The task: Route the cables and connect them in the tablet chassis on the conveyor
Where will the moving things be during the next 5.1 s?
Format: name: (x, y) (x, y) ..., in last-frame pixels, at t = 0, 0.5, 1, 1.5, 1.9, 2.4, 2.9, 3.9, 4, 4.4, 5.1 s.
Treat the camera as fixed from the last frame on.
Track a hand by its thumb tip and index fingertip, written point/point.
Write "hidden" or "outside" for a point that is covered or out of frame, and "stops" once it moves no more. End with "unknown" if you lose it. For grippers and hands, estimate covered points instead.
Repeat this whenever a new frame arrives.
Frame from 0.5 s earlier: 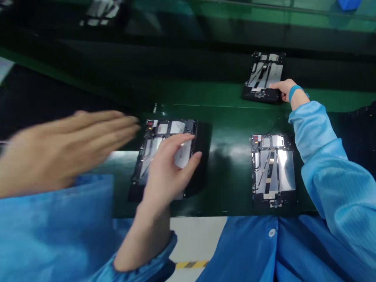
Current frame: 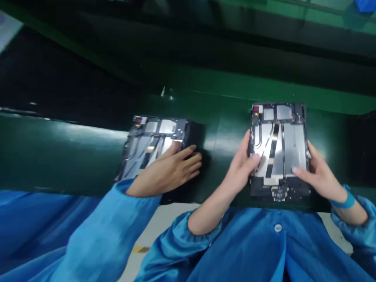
open tablet chassis: (279, 149) (283, 168) stops
left hand: (253, 153)/(248, 129) (264, 177)/(266, 178) (243, 172)/(240, 171) (259, 151)/(264, 147) (260, 151)/(261, 147) (263, 154)/(260, 148) (262, 148)/(262, 149) (269, 161)/(274, 158) (270, 161)/(274, 158) (293, 146)/(294, 150) (298, 145)/(298, 147)
right hand: (293, 165)/(300, 133) (291, 134)/(296, 130) (285, 137)/(280, 140) (282, 154)/(277, 155) (285, 152)/(281, 153) (285, 159)/(281, 161) (288, 158)/(285, 161) (301, 153)/(299, 155) (302, 153)/(303, 154) (303, 149)/(305, 149) (302, 144)/(308, 143)

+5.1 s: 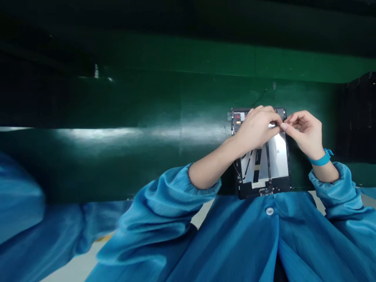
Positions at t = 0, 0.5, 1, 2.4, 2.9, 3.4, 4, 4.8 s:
left hand: (279, 127)/(280, 129) (273, 124)/(275, 130) (273, 124)/(274, 129) (243, 173)/(236, 165) (242, 164)/(230, 162) (241, 158)/(228, 155) (239, 138)/(225, 134) (246, 148)/(235, 127)
right hand: (282, 126)/(289, 124) (280, 129)/(284, 123) (279, 129)/(285, 123) (246, 158)/(245, 168) (242, 146)/(239, 155) (242, 134)/(238, 141) (248, 128)/(238, 123) (277, 167)/(293, 136)

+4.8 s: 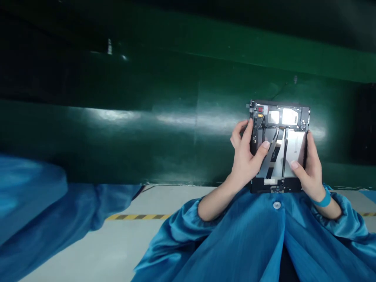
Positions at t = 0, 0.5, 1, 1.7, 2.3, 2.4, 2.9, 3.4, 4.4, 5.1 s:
open tablet chassis: (279, 146) (152, 119) stops
left hand: (264, 142)/(254, 120) (135, 103)/(106, 74) (257, 149)/(258, 153) (248, 148)/(252, 151) (253, 125)/(254, 122) (253, 125)/(253, 122) (252, 121)/(253, 122) (255, 115)/(254, 122) (283, 123)/(284, 125) (288, 121)/(289, 121)
right hand: (293, 163)/(312, 134) (283, 107)/(289, 99) (268, 101)/(269, 105) (274, 122)/(270, 125) (273, 130)/(271, 133) (273, 130)/(271, 133) (275, 129)/(271, 131) (284, 126)/(282, 126) (295, 124)/(299, 121) (297, 121)/(305, 118)

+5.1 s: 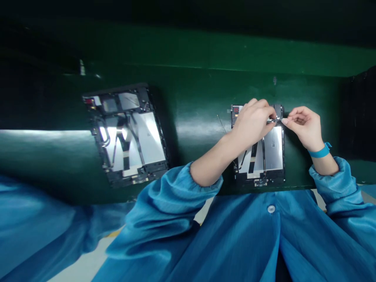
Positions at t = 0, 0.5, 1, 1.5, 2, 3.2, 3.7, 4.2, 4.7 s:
left hand: (272, 121)/(274, 122) (269, 118)/(270, 121) (270, 118)/(271, 121) (229, 141)/(229, 147) (240, 165)/(235, 158) (238, 148)/(230, 146) (238, 152)/(230, 146) (236, 141)/(230, 136) (237, 144)/(229, 136)
right hand: (279, 121)/(288, 117) (278, 123)/(278, 118) (278, 123)/(278, 119) (241, 153)/(237, 146) (246, 151)/(245, 159) (242, 134)/(237, 141) (242, 133)/(237, 140) (241, 126)/(237, 130) (240, 125)/(236, 129)

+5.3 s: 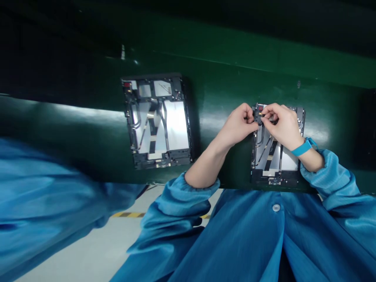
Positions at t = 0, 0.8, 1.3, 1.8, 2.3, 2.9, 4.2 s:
open tablet chassis: (278, 146) (274, 147) (159, 123) (148, 120) stops
open tablet chassis: hidden hidden hidden outside outside (276, 149) (277, 148)
left hand: (255, 128)/(249, 119) (259, 132)/(254, 122) (142, 99)/(134, 89) (326, 136)/(329, 113) (371, 164)/(370, 125) (251, 136)/(251, 129) (258, 131)/(254, 125)
right hand: (266, 119)/(261, 117) (288, 144)/(302, 124) (274, 150)/(274, 130) outside outside (277, 107)/(288, 111) (278, 135)/(274, 138)

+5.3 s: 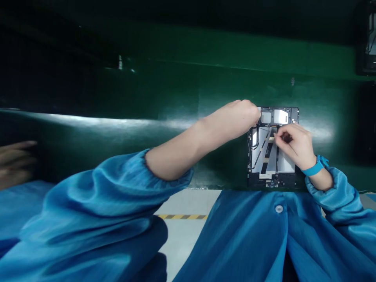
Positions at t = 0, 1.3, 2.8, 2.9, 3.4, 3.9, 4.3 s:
right hand: (281, 135)/(279, 139) (295, 129)/(302, 128) (275, 133)/(273, 128) (263, 139)/(259, 136) (262, 152)/(261, 158) (255, 138)/(253, 145) (254, 135)/(251, 141)

